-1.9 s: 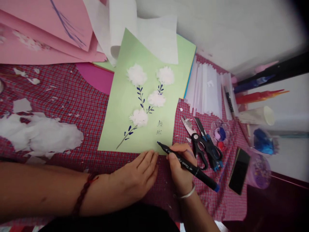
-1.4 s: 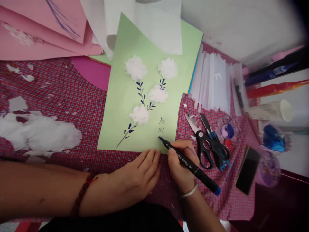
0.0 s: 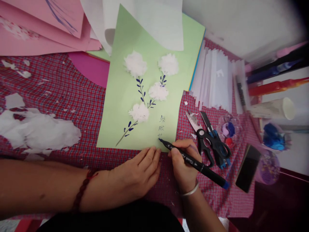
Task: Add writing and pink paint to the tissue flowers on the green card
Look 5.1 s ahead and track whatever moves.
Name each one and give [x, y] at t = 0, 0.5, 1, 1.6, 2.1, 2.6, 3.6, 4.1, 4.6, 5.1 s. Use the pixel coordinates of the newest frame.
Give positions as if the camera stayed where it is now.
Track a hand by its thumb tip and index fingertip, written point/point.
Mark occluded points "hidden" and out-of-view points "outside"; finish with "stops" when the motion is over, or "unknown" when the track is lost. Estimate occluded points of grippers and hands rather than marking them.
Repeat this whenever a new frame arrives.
green card with tissue flowers: [142, 92] [142, 92] [142, 92] [142, 92] [142, 92] [142, 92] [142, 92] [142, 92] [148, 93] [154, 85]
black marker with blue end: [195, 163] [197, 164] [196, 163] [198, 166] [224, 172] outside outside outside [204, 228] [193, 156]
black marker cap: hidden hidden hidden hidden hidden [198, 164] [212, 224] [150, 201] [185, 213] [196, 143]
left hand: [151, 179]/[161, 163] [153, 178]/[161, 163] [153, 178]/[161, 163] [151, 177]/[160, 163] [150, 177]/[159, 164] [179, 161]/[183, 158] [210, 228]/[204, 208] [147, 198]/[143, 192] [106, 160]/[105, 150] [128, 78]/[130, 73]
right hand: [173, 148]/[172, 149] [176, 147]/[175, 148] [174, 147]/[174, 148] [179, 148]/[181, 147] [220, 161]/[223, 142] unknown

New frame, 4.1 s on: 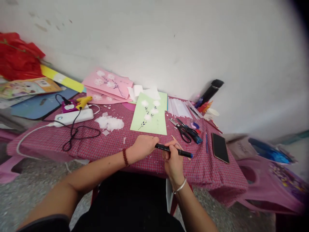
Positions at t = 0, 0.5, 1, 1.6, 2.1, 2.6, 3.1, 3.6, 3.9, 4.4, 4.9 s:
green card with tissue flowers: [150, 114] [151, 113] [153, 114] [148, 103] [150, 111] [149, 110] [144, 106] [144, 105] [143, 106] stops
black marker with blue end: [174, 151] [181, 143] [179, 136] hidden hidden hidden hidden hidden hidden hidden hidden
black marker cap: [157, 146] [170, 134] [176, 126] hidden hidden hidden hidden hidden hidden hidden hidden
left hand: [156, 143]/[154, 145] [136, 130]/[137, 126] [144, 104]/[144, 104] [129, 101]/[131, 100] [133, 114]/[134, 115] [136, 115]/[136, 117] [133, 112]/[134, 114] stops
right hand: [170, 144]/[167, 148] [177, 144]/[176, 139] [186, 139]/[175, 133] [166, 116]/[161, 116] unknown

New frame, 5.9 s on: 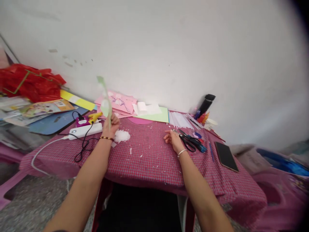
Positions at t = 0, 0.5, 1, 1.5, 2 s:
green card with tissue flowers: [106, 103] [136, 118] [143, 121] [144, 123] [139, 117]
left hand: [112, 112]/[112, 117] [134, 119]/[136, 121] [136, 126]/[138, 123] [136, 126]/[138, 123] [131, 123]/[134, 121]
right hand: [170, 128]/[165, 132] [168, 129]/[165, 133] [173, 126]/[168, 127] [170, 127]/[165, 129] [200, 126]/[198, 126]

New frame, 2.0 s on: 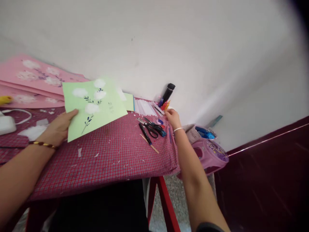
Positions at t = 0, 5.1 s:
thin blue paintbrush: [170, 134] [178, 124]
right hand: [162, 115]/[160, 115] [176, 132]/[172, 131]

